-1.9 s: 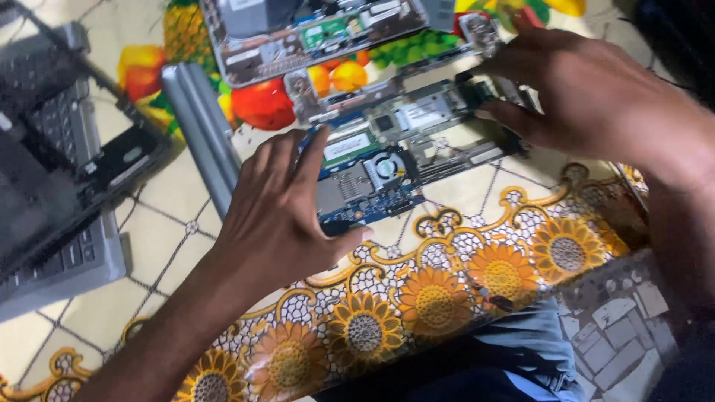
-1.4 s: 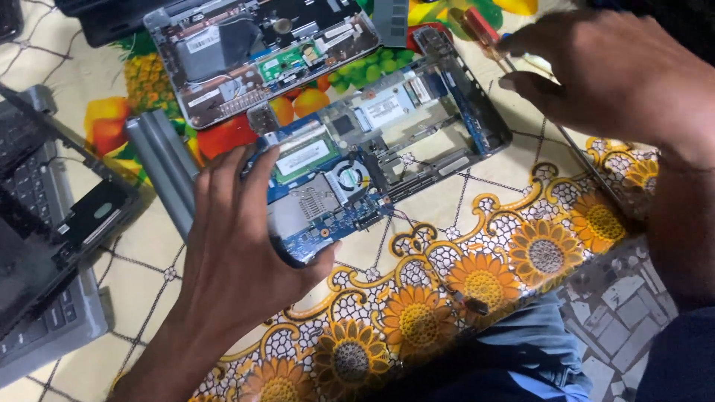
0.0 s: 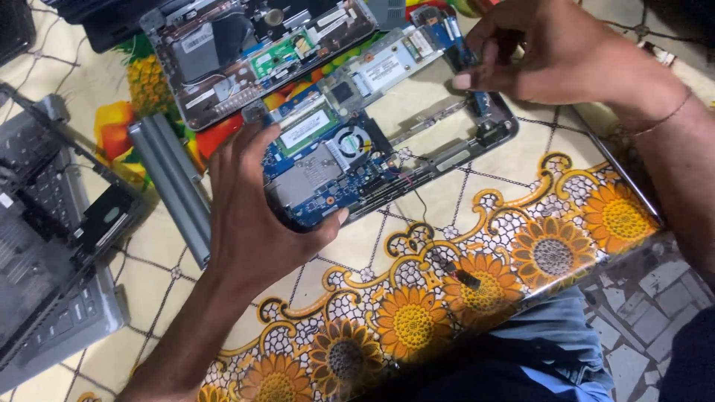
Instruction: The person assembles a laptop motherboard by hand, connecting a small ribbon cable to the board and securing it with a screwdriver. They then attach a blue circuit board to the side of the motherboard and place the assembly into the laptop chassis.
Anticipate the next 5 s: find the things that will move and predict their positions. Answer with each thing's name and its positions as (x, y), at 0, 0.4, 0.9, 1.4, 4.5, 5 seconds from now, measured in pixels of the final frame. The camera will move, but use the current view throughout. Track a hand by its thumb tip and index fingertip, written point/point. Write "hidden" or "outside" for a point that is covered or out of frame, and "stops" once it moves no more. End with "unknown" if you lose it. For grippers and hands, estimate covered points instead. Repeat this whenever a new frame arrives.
blue laptop motherboard: (337, 134) (336, 131) (312, 136) (290, 146) (306, 170) (242, 172)
narrow blue circuit board: (469, 73) (479, 65) (464, 63) (467, 49) (474, 62) hidden
white-handled paintbrush: (654, 56) (654, 56) (654, 56) (654, 56) hidden (543, 84)
left hand: (339, 219)/(272, 129) (333, 216)/(266, 128) (300, 230)/(229, 143) (291, 243)/(196, 153) (317, 247)/(244, 176) (279, 251)/(179, 177)
right hand: (457, 82)/(474, 72) (470, 66)/(473, 50) (524, 11)/(553, 22) (502, 73)/(506, 78) unknown

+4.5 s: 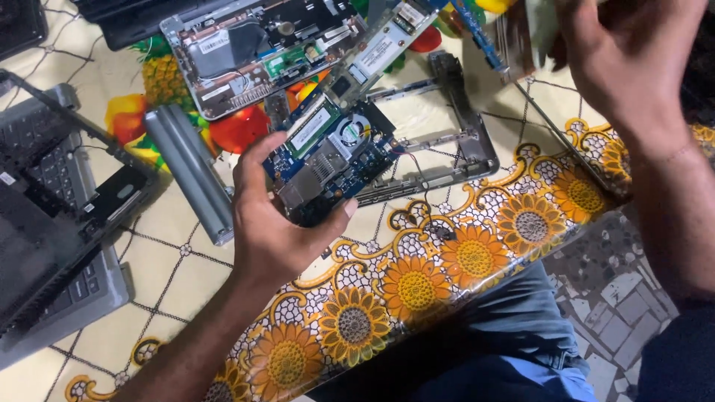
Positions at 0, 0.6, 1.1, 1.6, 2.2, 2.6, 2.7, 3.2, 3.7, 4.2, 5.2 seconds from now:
blue laptop motherboard: (341, 123) (302, 104) (263, 90) (257, 97) (264, 94) (265, 90) (266, 89) (269, 89) (258, 96) (269, 96) (270, 94)
gray laptop chassis frame: (385, 140) (385, 140) (385, 140) (385, 140) (385, 140) (385, 140) (385, 140) (385, 140) (385, 140) (377, 145) (370, 139)
white-handled paintbrush: hidden (526, 69) (360, 49) (359, 104) (476, 107) (545, 21) (559, 50) (544, 75) stops
left hand: (342, 201)/(278, 135) (315, 193)/(236, 117) (285, 188)/(168, 108) (281, 186)/(171, 109) (285, 183)/(177, 107) (284, 178)/(180, 104) (285, 178)/(182, 104) (286, 180)/(183, 104) (282, 180)/(170, 109) (289, 182)/(176, 107) (287, 179)/(185, 101)

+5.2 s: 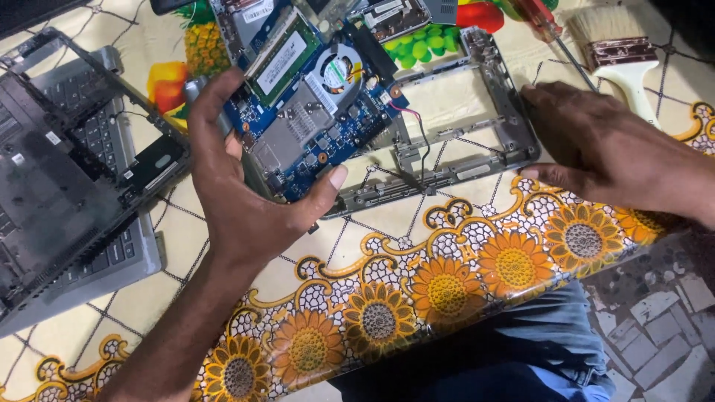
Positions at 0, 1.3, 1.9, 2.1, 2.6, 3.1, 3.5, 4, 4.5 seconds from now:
blue laptop motherboard: (322, 76) (384, 117) (382, 104) (376, 99) (368, 104) (384, 109) (386, 104) (382, 107) (378, 100)
narrow blue circuit board: hidden (526, 64) (528, 50) (536, 34) (534, 27) (532, 52) (530, 49) (513, 53) (529, 44)
left hand: (329, 168)/(235, 78) (366, 201)/(316, 104) (372, 182)/(314, 98) (365, 182)/(314, 99) (357, 179)/(308, 98) (375, 182)/(322, 100) (380, 178)/(323, 98) (377, 179)/(316, 100) (367, 178)/(315, 97)
right hand: (533, 186)/(527, 89) (539, 207)/(543, 190) (540, 26)/(527, 30) outside/(514, 10) (537, 10)/(524, 24) (512, 21)/(504, 28) (507, 42)/(511, 31) (487, 60)/(495, 41) (506, 23)/(506, 15)

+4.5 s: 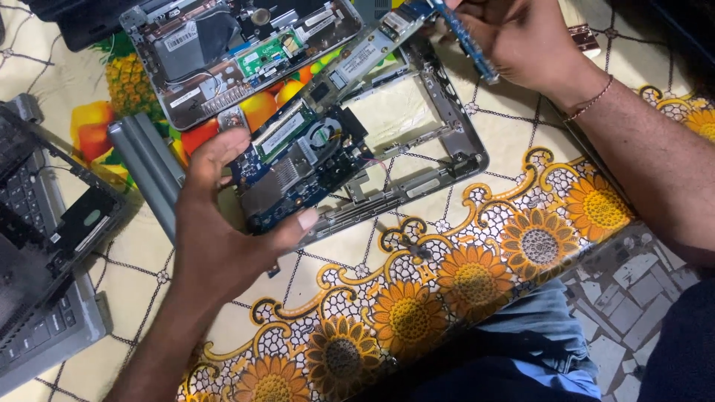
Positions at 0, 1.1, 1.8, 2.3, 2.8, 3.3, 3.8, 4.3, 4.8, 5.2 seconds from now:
blue laptop motherboard: (315, 125) (328, 140) (308, 126) (312, 126) (338, 146) (341, 149) (336, 145) (339, 154) (318, 150) (319, 151)
narrow blue circuit board: (469, 45) (460, 77) (445, 57) (458, 56) (475, 92) (475, 94) (469, 96) (474, 105) (451, 96) (446, 101)
left hand: (309, 215)/(243, 134) (319, 220)/(253, 138) (305, 210)/(230, 127) (311, 214)/(232, 125) (330, 229)/(262, 140) (334, 233)/(269, 145) (327, 228)/(259, 135) (327, 233)/(261, 139) (307, 231)/(237, 135) (309, 233)/(240, 134)
right hand: (442, 25)/(441, 16) (452, 45)/(443, 42) (452, 11)/(455, 32) (465, 1)/(449, 27) (447, 33)/(433, 8) (443, 26)/(440, 17) (436, 22)/(432, 22) (432, 31)/(425, 26) (435, 62)/(416, 48) (430, 66)/(414, 52)

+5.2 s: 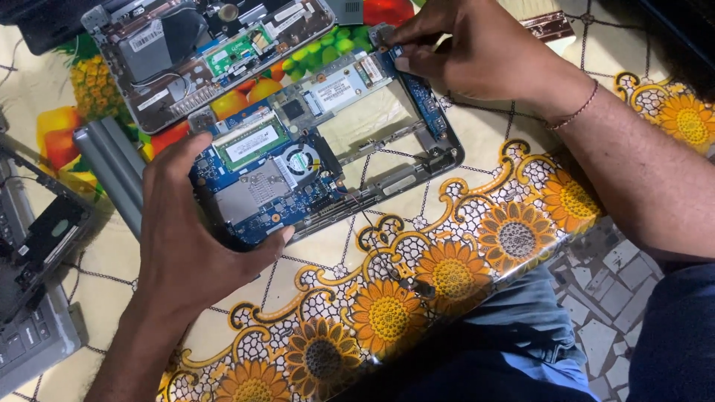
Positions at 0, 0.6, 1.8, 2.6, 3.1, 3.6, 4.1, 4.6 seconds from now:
blue laptop motherboard: (290, 151) (300, 153) (289, 152) (265, 142) (264, 135) (270, 139) (259, 153) (249, 177)
narrow blue circuit board: (421, 95) (426, 103) (423, 95) (446, 39) (438, 31) (435, 24) (447, 54) (415, 12)
left hand: (284, 235)/(204, 137) (289, 235)/(220, 136) (277, 239)/(203, 142) (260, 234)/(162, 139) (261, 228)/(164, 140) (265, 230)/(166, 137) (231, 249)/(195, 161) (132, 241)/(165, 208)
right hand: (402, 60)/(387, 46) (419, 65)/(400, 59) (434, 63)/(426, 66) (440, 28)/(417, 17) (435, 23)/(415, 12) (437, 35)/(414, 13) (447, 26)/(423, 26) (436, 33)/(427, 10)

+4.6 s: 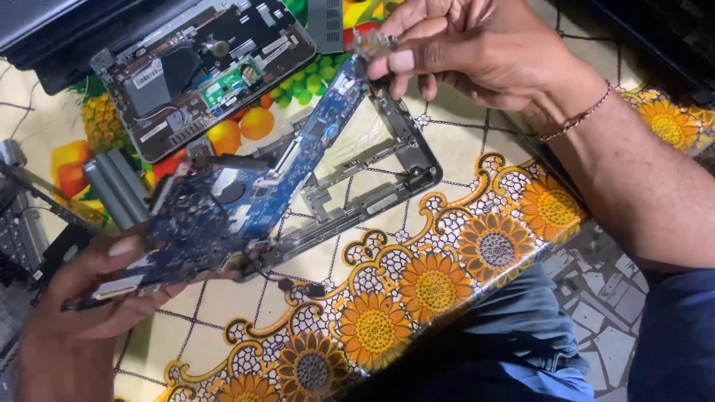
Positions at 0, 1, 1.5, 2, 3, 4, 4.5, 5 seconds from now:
blue laptop motherboard: (235, 201) (256, 186) (258, 175) (250, 143) (291, 190) (278, 197) (283, 191) (283, 191)
narrow blue circuit board: (372, 47) (381, 50) (380, 56) (418, 60) (396, 123) (406, 125) (404, 134) (401, 133)
left hand: (131, 264)/(163, 231) (42, 195)/(197, 173) (181, 231)/(141, 260) (131, 203)/(134, 161) (208, 210)/(185, 182) (222, 227)/(190, 198) (325, 176)/(310, 115) (390, 139)/(389, 89)
right hand: (393, 65)/(384, 44) (383, 54)/(386, 43) (381, 54)/(388, 49) (418, 42)/(404, 27) (409, 132)/(414, 124) (418, 122)/(421, 111) (435, 143)/(436, 127) (417, 147)/(422, 132)

